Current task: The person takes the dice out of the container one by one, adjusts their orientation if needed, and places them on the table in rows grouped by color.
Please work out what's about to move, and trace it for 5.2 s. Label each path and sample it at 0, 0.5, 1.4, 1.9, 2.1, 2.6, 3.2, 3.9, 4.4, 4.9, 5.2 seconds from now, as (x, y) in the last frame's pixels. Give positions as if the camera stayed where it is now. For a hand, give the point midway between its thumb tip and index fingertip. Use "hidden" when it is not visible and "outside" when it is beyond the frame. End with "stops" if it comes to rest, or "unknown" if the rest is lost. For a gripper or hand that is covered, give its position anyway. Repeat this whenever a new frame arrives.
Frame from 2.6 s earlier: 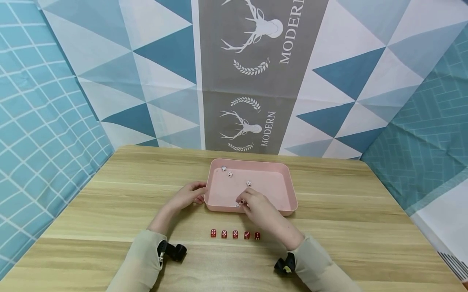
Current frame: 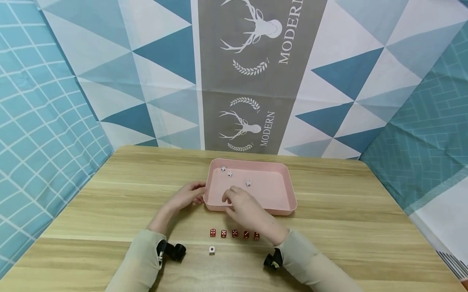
white die: hidden hidden hidden hidden (237, 204) (236, 205) (229, 226) (223, 245) stops
right hand: (219, 206) (218, 204) (222, 216) (226, 212) (228, 208) (227, 209) (221, 230) (216, 249) (215, 252) (230, 213) (242, 193)

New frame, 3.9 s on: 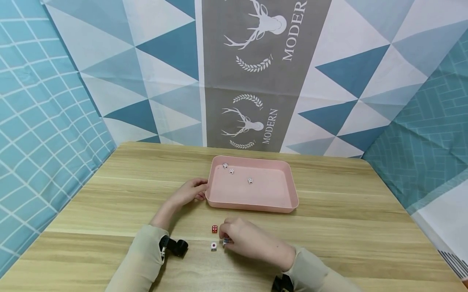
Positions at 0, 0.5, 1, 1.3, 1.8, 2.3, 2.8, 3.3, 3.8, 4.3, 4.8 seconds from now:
white die: (250, 181) (250, 181) (250, 181) hidden hidden hidden (253, 188) (256, 191) (256, 193) (254, 198) (244, 214)
right hand: (218, 245) (217, 249) (232, 210) (244, 191) (245, 185) (243, 185) (246, 188) (251, 194) (249, 196) (247, 199) (238, 217)

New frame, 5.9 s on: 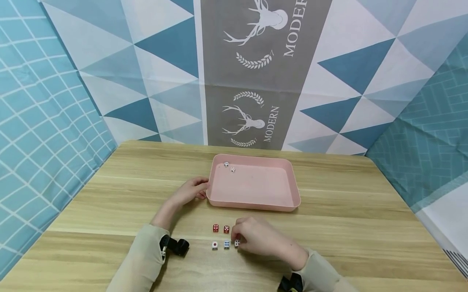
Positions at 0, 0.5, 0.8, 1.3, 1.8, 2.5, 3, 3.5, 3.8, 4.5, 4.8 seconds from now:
right hand: (231, 248) (230, 243) (231, 220) (234, 195) (239, 175) (242, 162) (234, 163) (231, 173) (233, 173) (236, 173) (244, 175)

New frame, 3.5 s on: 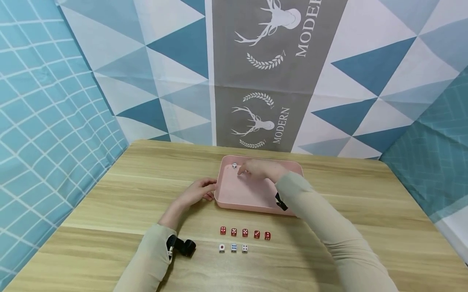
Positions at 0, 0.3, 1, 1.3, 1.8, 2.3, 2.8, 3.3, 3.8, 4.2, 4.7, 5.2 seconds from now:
white die: (241, 173) (244, 173) hidden hidden hidden (264, 191) (262, 214) (258, 238) (256, 247) stops
right hand: (239, 174) (241, 175) (245, 174) (253, 177) (262, 181) (257, 193) (255, 217) (252, 241) (250, 254) (251, 255) (252, 237) (255, 197)

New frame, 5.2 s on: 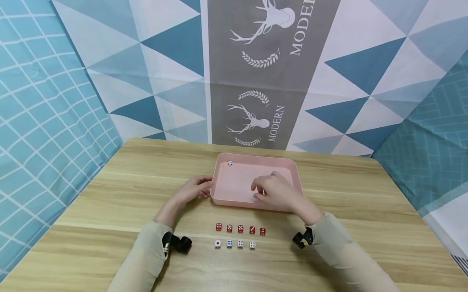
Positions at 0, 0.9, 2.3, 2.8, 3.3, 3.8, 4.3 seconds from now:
white die: (230, 163) (230, 163) hidden (245, 170) (262, 180) (273, 209) (268, 232)
right hand: (250, 194) (237, 169) (236, 176) (240, 173) (256, 181) (267, 211) (263, 235)

